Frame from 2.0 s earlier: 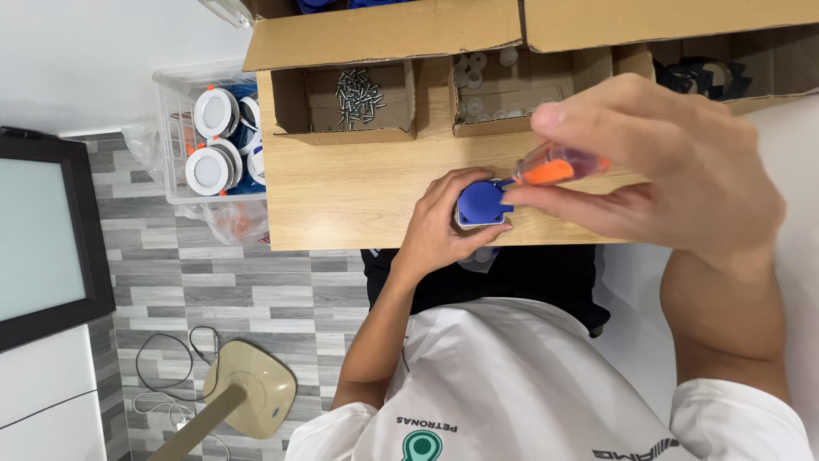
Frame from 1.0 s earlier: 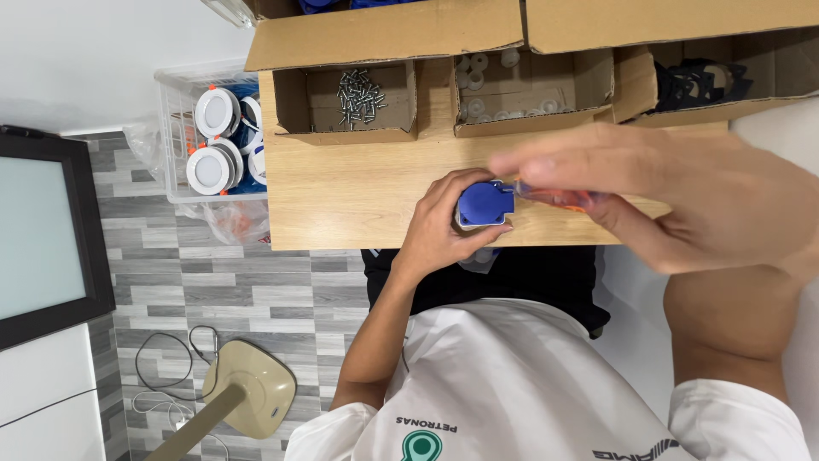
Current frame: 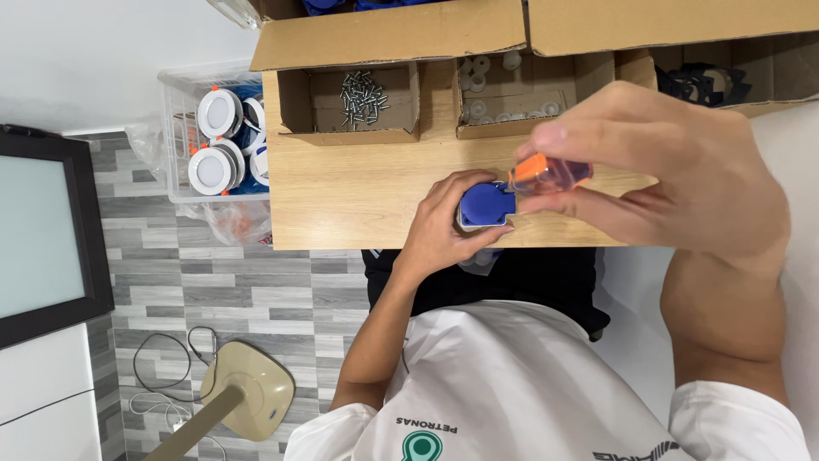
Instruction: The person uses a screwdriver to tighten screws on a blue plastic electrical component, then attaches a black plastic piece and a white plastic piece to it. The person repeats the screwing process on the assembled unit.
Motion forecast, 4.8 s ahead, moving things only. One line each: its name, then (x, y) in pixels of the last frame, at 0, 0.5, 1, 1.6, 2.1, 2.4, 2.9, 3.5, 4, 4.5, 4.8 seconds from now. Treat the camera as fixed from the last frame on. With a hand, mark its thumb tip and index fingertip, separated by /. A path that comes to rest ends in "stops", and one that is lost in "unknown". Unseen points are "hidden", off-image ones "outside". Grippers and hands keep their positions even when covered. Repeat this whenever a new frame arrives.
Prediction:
orange-handled screwdriver: (545, 173) (532, 154) (545, 158) (443, 84) (418, 84) (456, 100) (507, 121) (568, 188) (587, 197) (593, 212) (594, 213)
small silver screw: (500, 186) (487, 180) (478, 182) (492, 183) stops
small silver screw: hidden hidden hidden hidden hidden (351, 82) (377, 99) (397, 192) (407, 205) (411, 210) (420, 217)
left hand: (512, 231)/(492, 179) (521, 220)/(476, 186) (519, 220)/(480, 186) (514, 220)/(485, 181) (510, 217)/(482, 175) (514, 228)/(482, 176) (455, 209)/(437, 176) (400, 195)/(396, 187) (415, 206)/(405, 202) (421, 213)/(408, 210) (426, 219)/(420, 215)
right hand: (537, 191)/(539, 145) (494, 158)/(543, 105) (526, 177)/(566, 115) (455, 104)/(471, 98) (429, 105)/(436, 87) (471, 119)/(499, 100) (535, 141)/(578, 126) (612, 196)/(678, 173) (639, 207)/(711, 182) (641, 226)/(713, 204) (641, 225)/(679, 217)

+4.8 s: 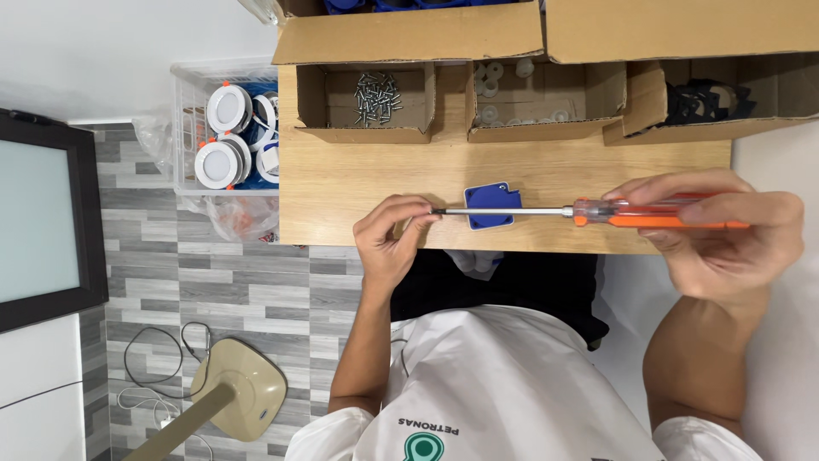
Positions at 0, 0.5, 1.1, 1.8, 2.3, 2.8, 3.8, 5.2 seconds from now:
orange-handled screwdriver: (604, 213) (636, 215) (671, 208) (595, 205) (585, 223) (593, 225) (593, 249) (590, 230)
small silver screw: (431, 211) (456, 225) (520, 230) (517, 217) stops
left hand: (436, 214)/(431, 210) (465, 232)/(453, 228) (516, 245)/(505, 194) (494, 230)/(506, 192) stops
right hand: (650, 226)/(688, 218) (671, 220)/(653, 187) (723, 219)/(775, 135) (592, 225)/(616, 169) (637, 215)/(598, 200) (579, 265)/(590, 198) (586, 263)/(576, 239) (614, 240)/(582, 205)

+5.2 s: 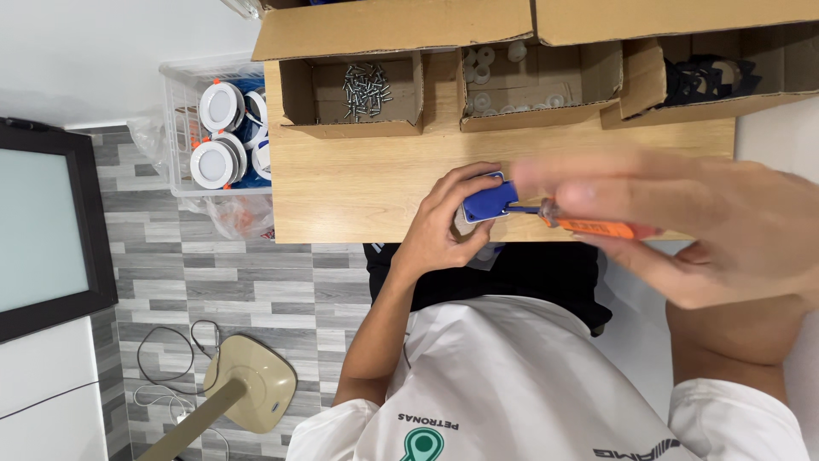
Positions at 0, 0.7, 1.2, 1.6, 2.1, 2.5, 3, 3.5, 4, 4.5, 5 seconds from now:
orange-handled screwdriver: (578, 220) (576, 228) (563, 214) (571, 209) (566, 210) (569, 207) (570, 219) (567, 213) (572, 194) (561, 174) (604, 126)
small silver screw: (504, 210) (504, 210) (504, 209) (505, 208) (505, 208) (505, 208) (507, 206) (512, 204) (518, 199) (508, 183) hidden
left hand: (489, 220)/(499, 181) (489, 219)/(499, 180) (490, 220)/(498, 181) (490, 219)/(499, 180) (488, 219)/(498, 180) (489, 219)/(499, 180) (489, 217)/(499, 180) (499, 216)/(501, 178) (509, 235)/(505, 178) (524, 232)/(488, 172) (518, 226)/(487, 174)
right hand: (606, 228)/(567, 195) (624, 222)/(557, 207) (523, 259)/(558, 177) (533, 243)/(568, 190) (596, 217)/(551, 184) (509, 223)/(565, 163) (575, 236)/(544, 193) (619, 213)/(549, 198) (593, 209)/(582, 155) (533, 178)/(588, 119) (650, 133)/(641, 114)

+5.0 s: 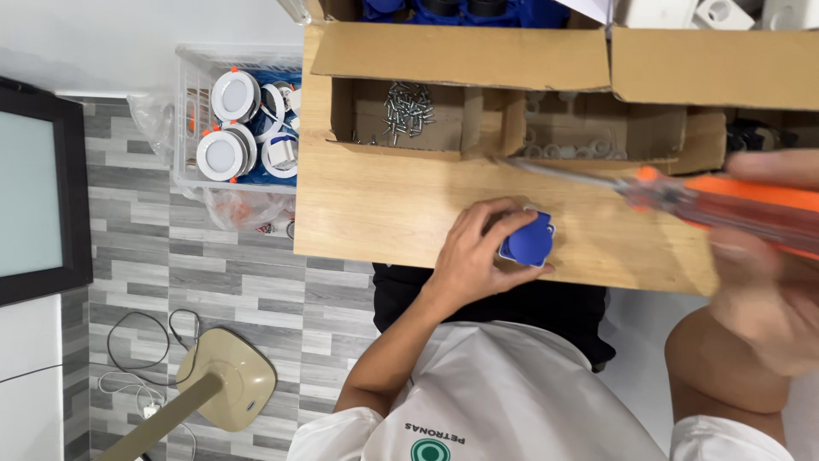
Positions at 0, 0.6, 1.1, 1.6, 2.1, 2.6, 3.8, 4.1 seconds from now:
orange-handled screwdriver: (678, 196) (525, 117) (561, 123) (670, 244) (630, 334) (614, 339) (536, 342) (499, 349)
small silver screw: hidden hidden (429, 101) (479, 191) (470, 302) (459, 306) (491, 381) (502, 405)
left hand: (553, 269)/(532, 214) (551, 264)/(534, 209) (551, 269)/(535, 211) (462, 254)/(451, 215) (465, 298)/(471, 283) (448, 298)/(447, 291) (524, 387)/(512, 317) (503, 363)/(497, 317)
right hand: (733, 214)/(718, 189) (529, 137)/(579, 133) (574, 135)/(666, 118) (719, 268)/outside (668, 350)/(726, 349) (657, 360)/(702, 355) (521, 356)/(535, 313) (512, 327)/(541, 264)

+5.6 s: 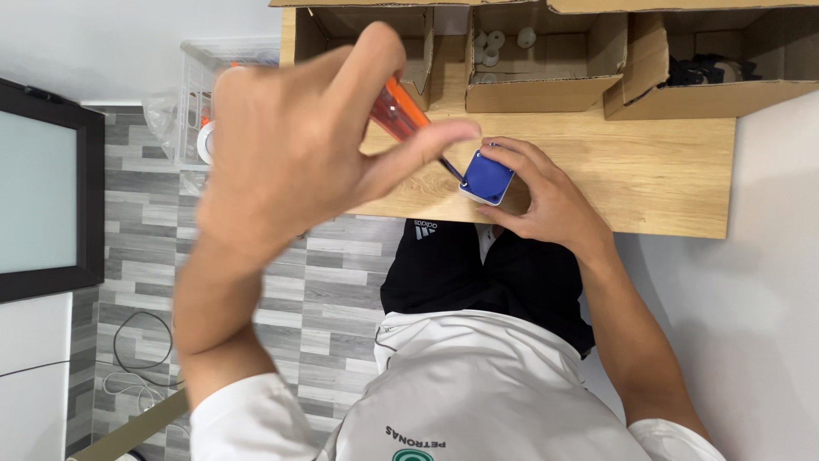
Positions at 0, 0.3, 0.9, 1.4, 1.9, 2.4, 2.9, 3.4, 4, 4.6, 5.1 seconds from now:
orange-handled screwdriver: (404, 118) (423, 151) (438, 142) (442, 145) (445, 159) (445, 138) (438, 121) (453, 171) (448, 147) (453, 142) (451, 122)
left hand: (481, 129)/(364, 93) (443, 152)/(389, 135) (485, 123)/(405, 104) (389, 139)/(440, 177) (470, 104)/(412, 109) (460, 184)/(469, 134) (399, 125)/(405, 164) (488, 128)/(416, 121) (510, 173)/(432, 97) (418, 139)/(458, 173) (421, 125)/(431, 155)

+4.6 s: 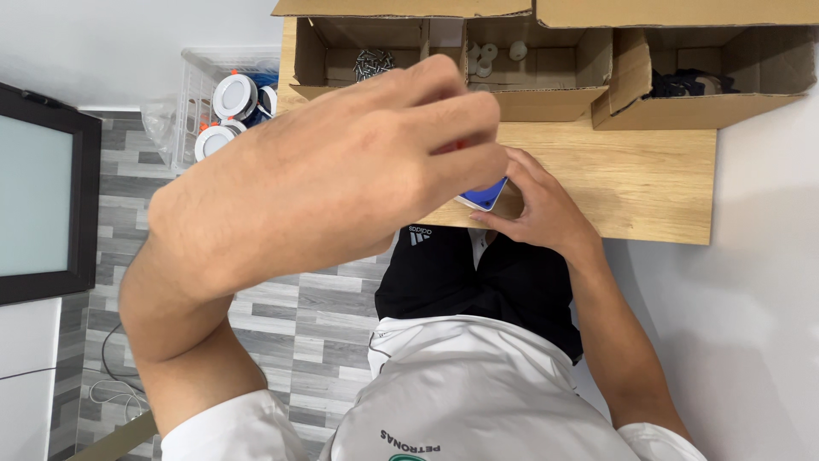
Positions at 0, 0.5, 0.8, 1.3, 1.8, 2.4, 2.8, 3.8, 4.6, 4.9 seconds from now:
orange-handled screwdriver: (450, 146) (448, 127) (446, 129) (445, 141) (460, 129) (467, 149) (457, 152) (277, 19) (320, 35) (306, 39)
left hand: (417, 143)/(455, 174) (420, 130)/(430, 158) (388, 130)/(445, 169) (473, 175)/(486, 112) (494, 170)/(474, 75) (474, 178)/(471, 102) (475, 175)/(452, 121) (307, 14)/outside (354, 36)/outside (345, 35)/(257, 3)

